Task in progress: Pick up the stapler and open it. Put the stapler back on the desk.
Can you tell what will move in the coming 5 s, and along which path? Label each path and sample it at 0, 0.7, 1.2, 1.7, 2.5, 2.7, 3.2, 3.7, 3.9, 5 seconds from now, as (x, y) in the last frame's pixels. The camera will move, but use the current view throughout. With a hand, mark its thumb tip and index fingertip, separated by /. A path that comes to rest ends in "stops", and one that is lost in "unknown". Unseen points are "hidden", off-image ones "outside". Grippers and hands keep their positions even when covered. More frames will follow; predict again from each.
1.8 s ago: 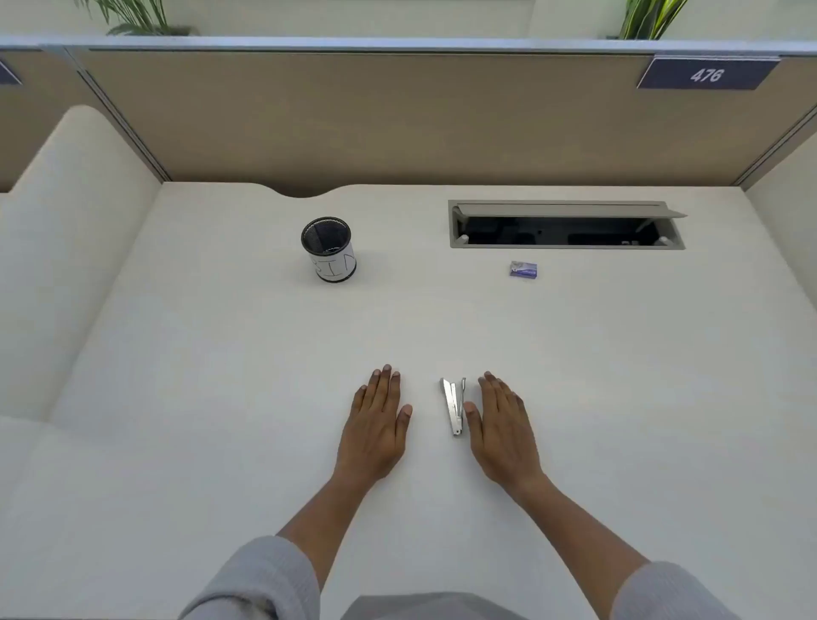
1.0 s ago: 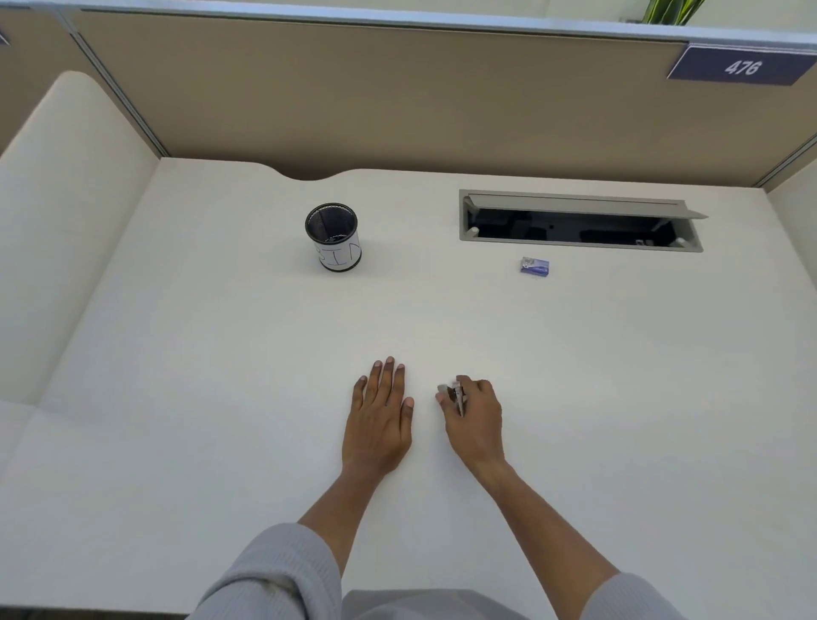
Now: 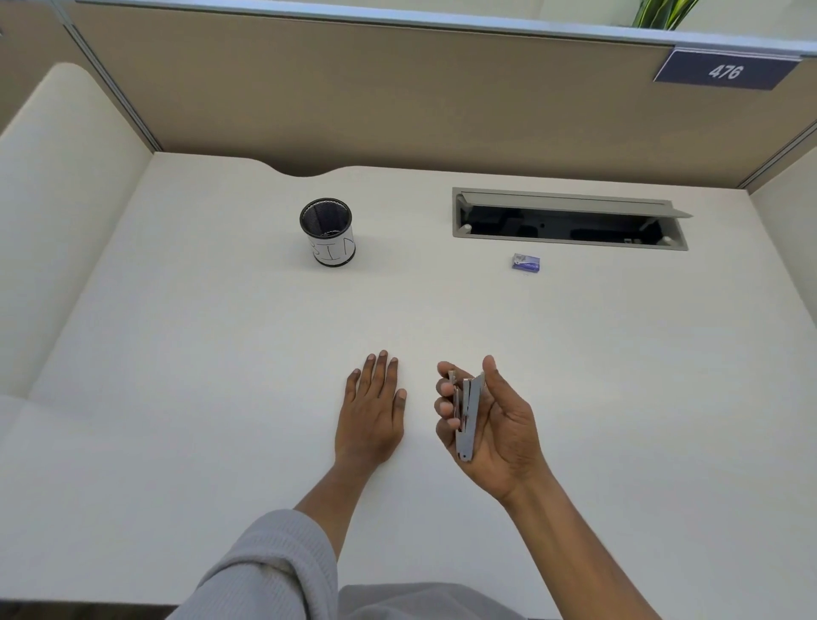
small silver stapler: (465, 414) (478, 426) (468, 434) (460, 457) (447, 453) (445, 441) (430, 424) (433, 421) (439, 425) (439, 439)
left hand: (396, 391)/(389, 360) (413, 366)/(420, 370) (475, 416)/(480, 403) (467, 438)/(468, 424) (422, 412)/(424, 403) (404, 395)/(409, 371) (386, 380)/(403, 361) (399, 370)/(418, 353) (408, 372)/(430, 355) (412, 380)/(434, 367)
right hand: (477, 358)/(440, 371) (493, 365)/(444, 381) (492, 367)/(431, 378) (464, 420)/(445, 407) (505, 410)/(491, 403) (510, 418)/(500, 402) (455, 474)/(473, 458) (443, 387)/(424, 371) (425, 366)/(399, 349) (448, 402)/(427, 388)

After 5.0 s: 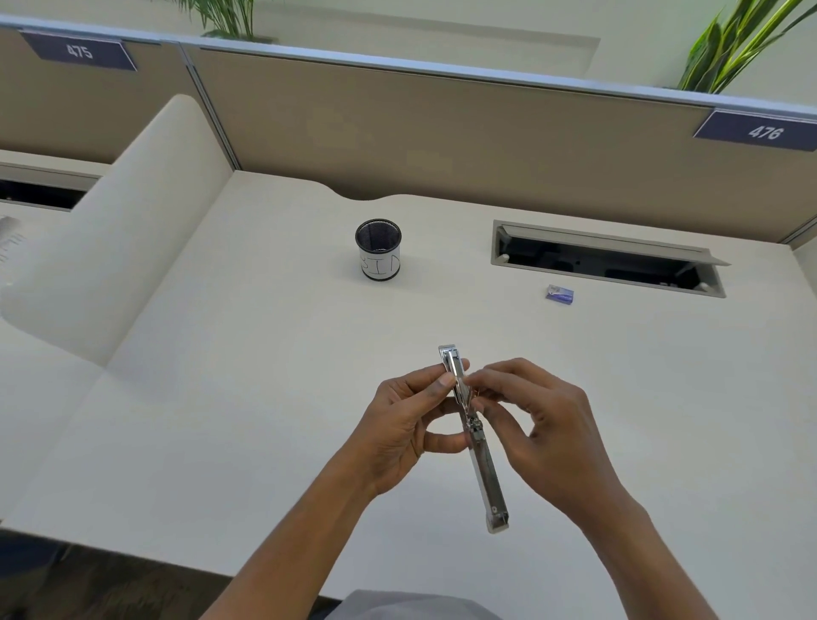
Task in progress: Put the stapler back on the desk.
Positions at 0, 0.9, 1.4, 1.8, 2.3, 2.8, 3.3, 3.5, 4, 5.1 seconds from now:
small silver stapler: (472, 430) (471, 426) (473, 429) (470, 434) (476, 449) (472, 446) (471, 449) (463, 443) (482, 404) (462, 416)
left hand: (452, 375)/(472, 367) (452, 371)/(476, 365) (454, 375)/(478, 370) (453, 380)/(475, 373) (463, 395)/(485, 393) (460, 389)/(481, 385) (478, 388)/(500, 388) (502, 399)/(507, 384) (469, 404)/(476, 392) (460, 415)/(450, 386)
right hand: (484, 396)/(467, 379) (477, 371)/(446, 347) (483, 373)/(461, 354) (470, 395)/(452, 384) (477, 401)/(466, 400) (483, 394)/(483, 401) (497, 366)/(492, 366) (511, 367)/(506, 364) (541, 391)/(539, 394) (502, 375)/(498, 374)

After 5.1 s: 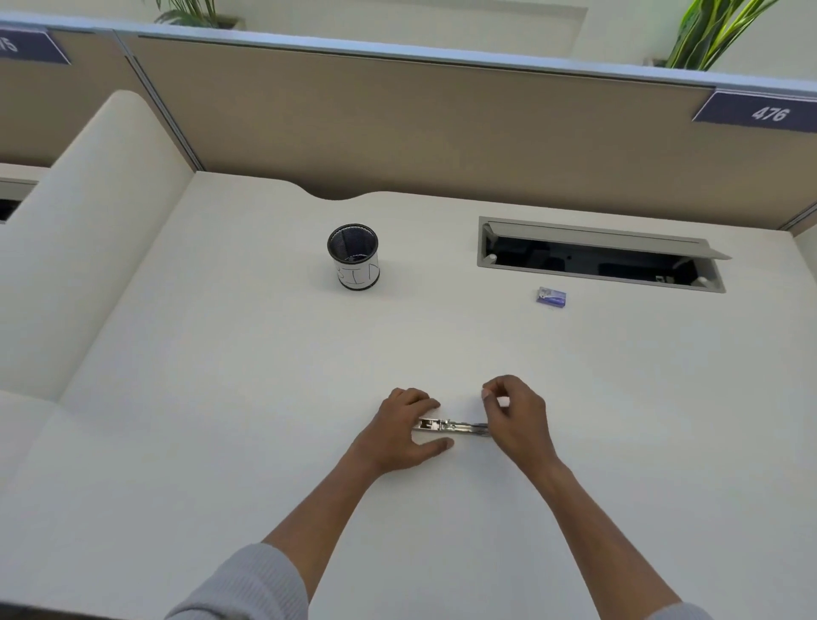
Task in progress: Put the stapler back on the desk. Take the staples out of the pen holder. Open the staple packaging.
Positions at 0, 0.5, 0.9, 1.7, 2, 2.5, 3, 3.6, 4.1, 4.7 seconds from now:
left hand: (447, 439)/(436, 406) (405, 350)/(391, 332) (407, 341)/(393, 322) (408, 340)/(387, 316) (456, 311)/(445, 298) (531, 289)/(522, 288) (547, 290)/(537, 291) (539, 292)/(531, 292) stops
right hand: (491, 394)/(487, 394) (424, 264)/(415, 254) (374, 224)/(363, 223) (475, 285)/(466, 283) (562, 306)/(560, 301) (567, 312)/(570, 299) (569, 306)/(564, 291) (582, 304)/(571, 294) (573, 295)/(569, 295) (571, 297)/(569, 306)

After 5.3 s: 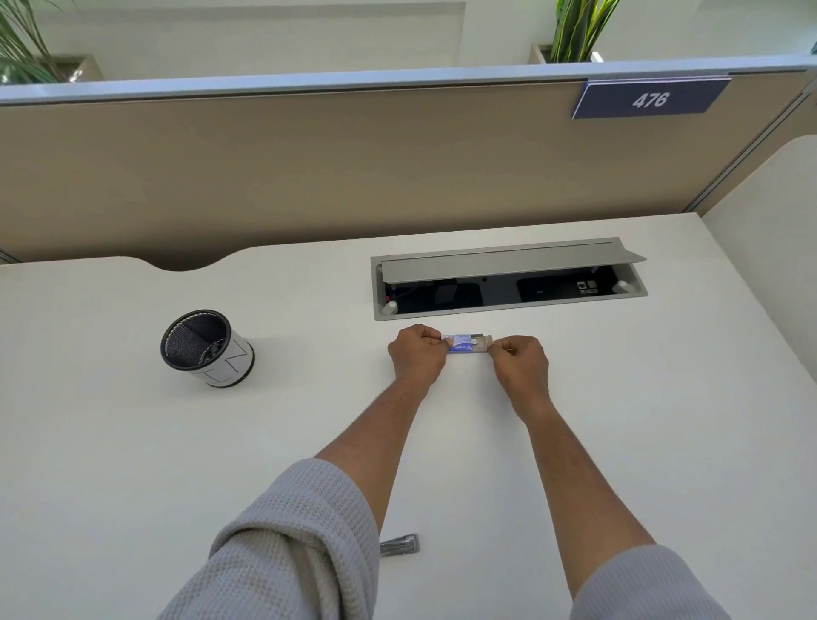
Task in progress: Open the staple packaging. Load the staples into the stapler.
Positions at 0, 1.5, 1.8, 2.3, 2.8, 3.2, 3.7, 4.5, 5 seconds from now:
small silver stapler: (396, 546) (396, 546) (396, 546) (396, 546) (396, 546) (396, 546) (368, 535) (332, 614) outside
short strip of staples: (489, 346) (480, 365) (480, 365) (482, 361) (458, 406) (410, 516) (392, 581) (349, 563) (347, 588)
left hand: (448, 339)/(440, 339) (441, 346)/(439, 334) (442, 345)/(435, 334) (445, 338)/(432, 338) (384, 398)/(386, 404) (364, 532)/(350, 523) (349, 574)/(356, 556) outside outside
right hand: (494, 350)/(488, 358) (486, 342)/(482, 337) (481, 343)/(475, 336) (477, 365)/(485, 355) (461, 403)/(460, 406) (412, 516)/(410, 520) (391, 590)/(391, 589) (352, 577)/(349, 570) (354, 599)/(352, 598)

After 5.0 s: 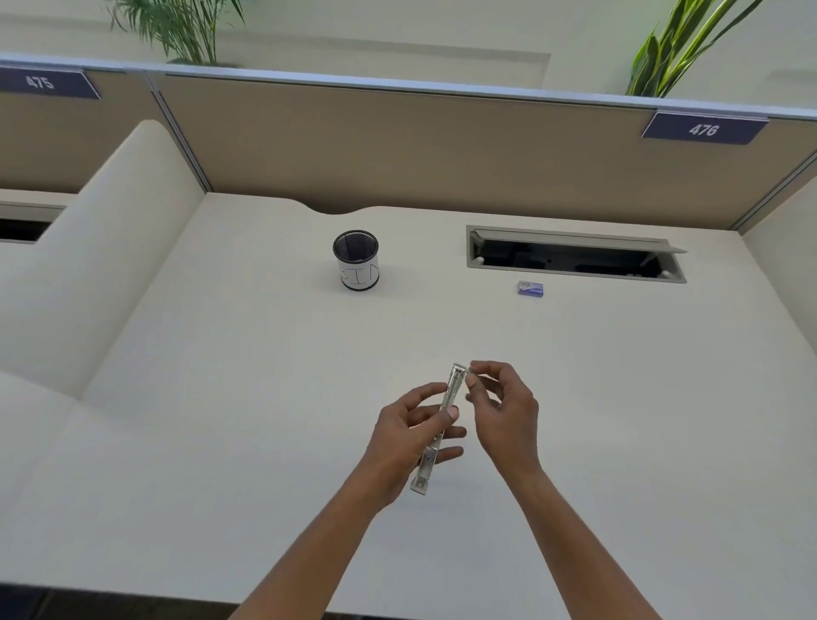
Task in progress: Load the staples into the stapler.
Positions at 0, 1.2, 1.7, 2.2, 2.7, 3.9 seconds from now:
short strip of staples: (468, 371) (453, 390) (455, 397) (467, 383) (468, 378) hidden
left hand: (456, 406)/(451, 385) (470, 410)/(456, 389) (472, 409)/(464, 391) (477, 413)/(469, 395) (475, 410)/(467, 395) (456, 404)/(465, 392)
right hand: (472, 377)/(472, 374) (466, 405)/(454, 394) (453, 404)/(456, 397) (466, 383)/(473, 368) (471, 376)/(471, 367) (461, 397)/(455, 383)

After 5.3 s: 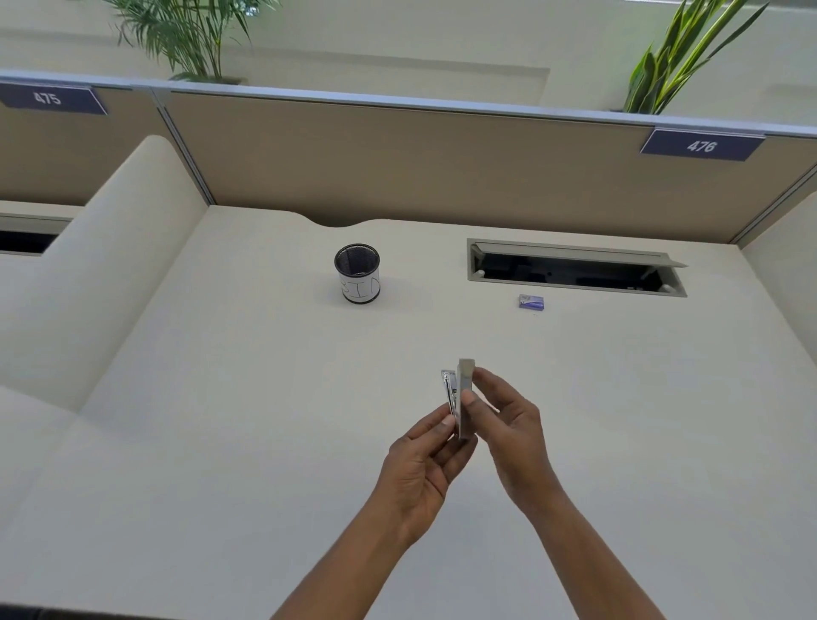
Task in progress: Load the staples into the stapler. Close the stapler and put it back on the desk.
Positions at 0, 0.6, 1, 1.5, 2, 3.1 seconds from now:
small silver stapler: (460, 399) (469, 423) (470, 422) (485, 408) (485, 399) (446, 375)
left hand: (457, 424)/(465, 405) (485, 450)/(485, 426) (488, 452)/(487, 426) (496, 460)/(451, 392) (490, 454)/(450, 370) (455, 408)/(435, 354)
right hand: (463, 392)/(463, 365) (460, 385)/(444, 387) (475, 376)/(446, 392) (463, 385)/(467, 379) (461, 380)/(468, 385) (438, 379)/(455, 360)

